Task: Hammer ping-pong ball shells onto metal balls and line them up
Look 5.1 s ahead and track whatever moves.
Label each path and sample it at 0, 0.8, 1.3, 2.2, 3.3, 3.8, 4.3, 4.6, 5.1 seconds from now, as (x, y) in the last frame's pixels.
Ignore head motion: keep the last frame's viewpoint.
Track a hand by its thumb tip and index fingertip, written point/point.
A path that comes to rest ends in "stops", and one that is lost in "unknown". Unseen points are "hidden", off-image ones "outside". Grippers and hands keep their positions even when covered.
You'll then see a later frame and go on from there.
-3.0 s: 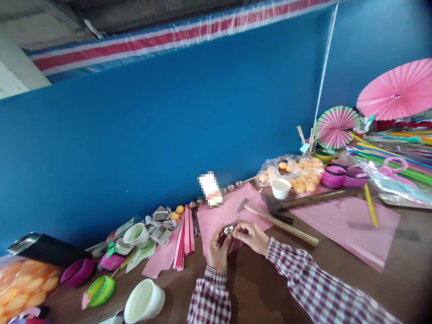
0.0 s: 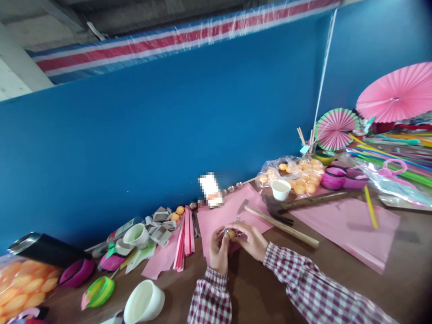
right hand: (234, 235)/(229, 225) (241, 226)/(238, 230) (242, 224)/(241, 226) (238, 225)/(237, 225) (235, 233)/(236, 236) stops

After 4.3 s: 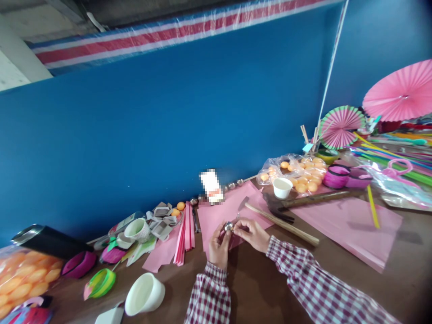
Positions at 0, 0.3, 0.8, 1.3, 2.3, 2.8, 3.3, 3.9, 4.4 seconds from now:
right hand: (235, 229)/(236, 233) (235, 229)/(236, 234) (235, 230)/(237, 234) (235, 231)/(236, 233) (234, 230)/(231, 225) (235, 228)/(232, 224) (237, 225)/(232, 223) (244, 222)/(237, 220) (241, 224)/(237, 224)

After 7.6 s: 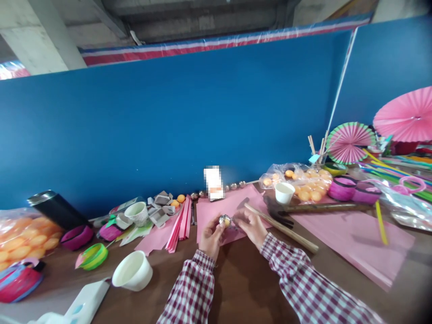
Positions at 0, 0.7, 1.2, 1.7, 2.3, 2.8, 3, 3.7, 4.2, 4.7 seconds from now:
right hand: (235, 219)/(236, 216) (232, 224)/(231, 224) stops

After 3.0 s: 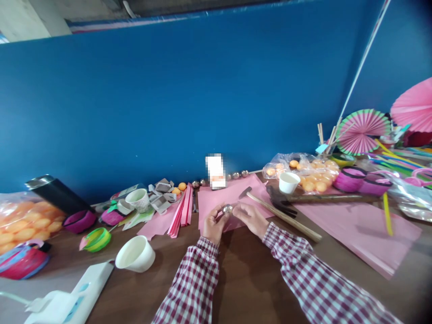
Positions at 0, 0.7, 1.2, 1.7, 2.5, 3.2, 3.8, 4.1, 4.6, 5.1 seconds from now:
metal ball with orange ping-pong shell: (227, 210) (229, 210) (229, 211) (229, 211) (229, 210) (224, 209) (218, 208) stops
small hammer with light wooden handle: (283, 216) (283, 216) (283, 216) (283, 216) (283, 216) (283, 216) (284, 215) (275, 220) (269, 218) (267, 220)
left hand: (230, 213)/(226, 203) (231, 214)/(228, 204) (231, 214)/(229, 203) (230, 214)/(229, 204) (231, 214)/(228, 204) (227, 211)/(222, 202) (224, 212)/(216, 202) (222, 212)/(215, 201) (223, 214)/(219, 205) (223, 213)/(219, 205)
right hand: (235, 211)/(233, 214) (234, 212)/(233, 214) (234, 212)/(233, 214) (234, 211)/(234, 214) (236, 210)/(235, 210) (251, 202)/(248, 195) (262, 202)/(253, 196) (248, 206)/(244, 201) (246, 211)/(238, 196) (246, 213)/(234, 197)

